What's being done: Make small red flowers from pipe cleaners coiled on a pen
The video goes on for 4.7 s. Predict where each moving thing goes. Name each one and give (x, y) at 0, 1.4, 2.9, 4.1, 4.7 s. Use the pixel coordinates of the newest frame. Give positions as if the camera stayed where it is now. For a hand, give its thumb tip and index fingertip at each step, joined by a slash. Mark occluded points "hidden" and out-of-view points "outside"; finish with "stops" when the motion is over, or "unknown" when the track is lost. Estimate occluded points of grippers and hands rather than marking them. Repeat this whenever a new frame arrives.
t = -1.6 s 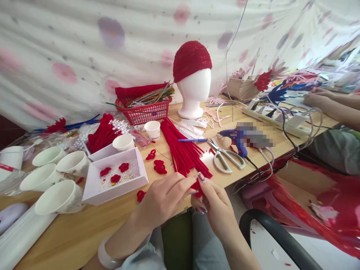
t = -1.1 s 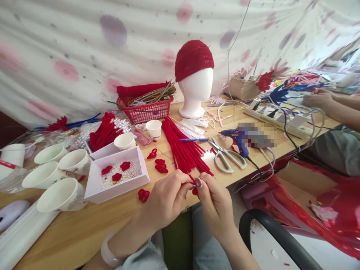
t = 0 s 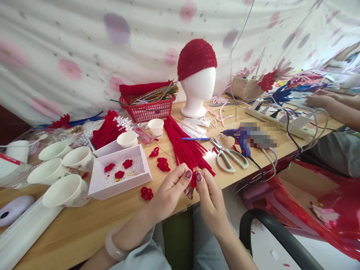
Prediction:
red pipe cleaner flower: (193, 180) (194, 181) (199, 189) (196, 179) (191, 180)
left hand: (192, 171)/(188, 187) (194, 173)/(190, 190) (195, 189)/(195, 192) (194, 177)/(189, 196) (192, 183)/(182, 198)
right hand: (196, 175)/(192, 191) (198, 174)/(199, 190) (200, 175)/(210, 210) (198, 175)/(204, 198) (195, 172)/(198, 192)

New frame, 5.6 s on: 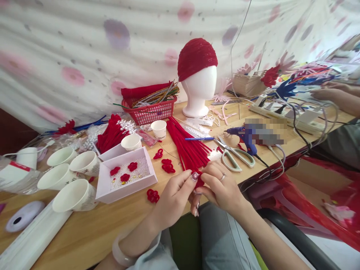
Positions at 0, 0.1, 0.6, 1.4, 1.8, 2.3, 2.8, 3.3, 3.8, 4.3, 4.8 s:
red pipe cleaner flower: (199, 181) (200, 179) (199, 180) (190, 175) (188, 174) (187, 173) (193, 179) (194, 176) (199, 175) (199, 180) (196, 179)
left hand: (201, 174)/(197, 192) (200, 174)/(195, 193) (199, 172)/(192, 194) (188, 171)/(188, 188) (184, 169)/(186, 189) (183, 172)/(186, 185) (191, 180)/(190, 195) (189, 167)/(188, 188) (193, 169)/(191, 193) (198, 173)/(195, 184) (197, 169)/(193, 176)
right hand: (197, 183)/(198, 187) (198, 182)/(199, 187) (199, 183)/(198, 190) (195, 173)/(190, 173) (195, 169)/(188, 173) (192, 168)/(188, 175) (193, 172)/(202, 189) (198, 170)/(195, 185) (205, 173)/(201, 188) (204, 178)/(205, 194) (199, 177)/(195, 181)

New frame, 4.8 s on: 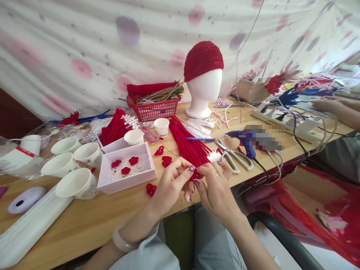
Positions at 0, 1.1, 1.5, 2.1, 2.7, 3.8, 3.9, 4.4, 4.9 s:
red pipe cleaner flower: (196, 175) (193, 174) (190, 169) (196, 173) (196, 175) (200, 180) (203, 183) (203, 178) (198, 179)
left hand: (198, 165)/(193, 173) (192, 167)/(191, 173) (191, 162)/(189, 169) (195, 165)/(192, 174) (196, 167)/(190, 167) (202, 173)/(202, 173) (203, 176)/(202, 177) (202, 178)/(204, 174) (198, 167)/(197, 174)
right hand: (199, 174)/(195, 178) (194, 170)/(193, 182) (202, 166)/(199, 182) (202, 168)/(198, 183) (201, 169)/(202, 184) (204, 172)/(201, 195) (206, 171)/(205, 196) (204, 169)/(202, 190) (199, 170)/(203, 193)

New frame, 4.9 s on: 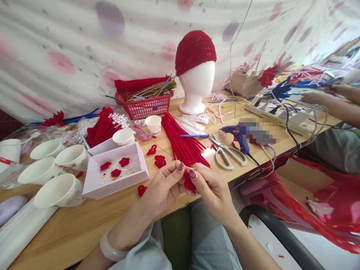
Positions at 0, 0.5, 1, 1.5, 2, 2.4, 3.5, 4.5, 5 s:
red pipe cleaner flower: (189, 180) (187, 178) (185, 175) (190, 172) (191, 171) (188, 168) (187, 172) (197, 182) (193, 180)
left hand: (188, 168)/(188, 175) (187, 170)/(186, 171) (186, 166)/(185, 170) (190, 171)/(191, 170) (194, 166)/(191, 171) (188, 162)/(184, 168) (187, 163)/(190, 164) (194, 176)/(196, 177) (192, 173)/(188, 181)
right hand: (190, 171)/(195, 194) (189, 169)/(194, 190) (187, 165)/(192, 187) (208, 158)/(197, 185) (195, 165)/(198, 181) (197, 163)/(195, 181) (191, 171)/(190, 185) (201, 175)/(198, 192) (195, 181)/(194, 193)

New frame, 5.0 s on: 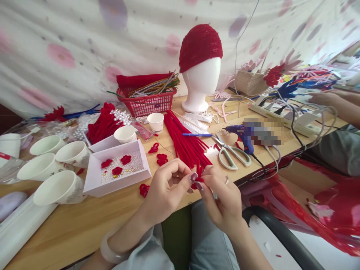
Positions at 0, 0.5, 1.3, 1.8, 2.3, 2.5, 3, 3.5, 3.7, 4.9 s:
red pipe cleaner flower: (197, 181) (195, 177) (197, 175) (194, 173) (191, 168) (191, 168) (192, 166) (200, 185) (202, 188) (146, 160)
left hand: (197, 173)/(192, 182) (192, 169)/(189, 178) (199, 169)/(200, 181) (197, 168)/(194, 179) (183, 156)/(187, 164) (182, 157)/(190, 163) (193, 164)/(193, 165) (202, 186)/(203, 180) (204, 188)/(202, 185) (150, 163)/(148, 165)
right hand: (200, 182)/(199, 195) (194, 181)/(193, 192) (194, 179)/(189, 195) (190, 176)/(188, 192) (186, 177)/(181, 176) (187, 185)/(181, 177) (194, 187)/(188, 181) (210, 181)/(207, 189) (214, 179)/(211, 199) (230, 156)/(229, 158)

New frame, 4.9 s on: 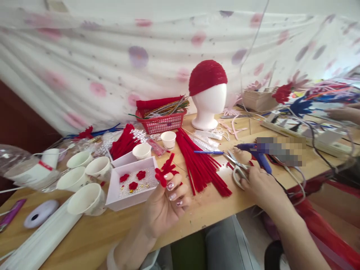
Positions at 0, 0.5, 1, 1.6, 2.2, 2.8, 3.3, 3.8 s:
red pipe cleaner flower: (162, 177) (161, 178) (184, 183) (194, 192) (194, 191) (193, 185) (182, 181) (191, 187)
white-handled scissors: (237, 167) (227, 180) (206, 206) (207, 213) (206, 213) (207, 207) (231, 184) (238, 170)
left hand: (167, 181)/(163, 182) (163, 180)/(164, 187) (186, 181)/(185, 185) (196, 190)/(199, 188) (198, 191)/(202, 185) (195, 187)/(194, 186) (186, 185)/(185, 184) (193, 187)/(188, 189)

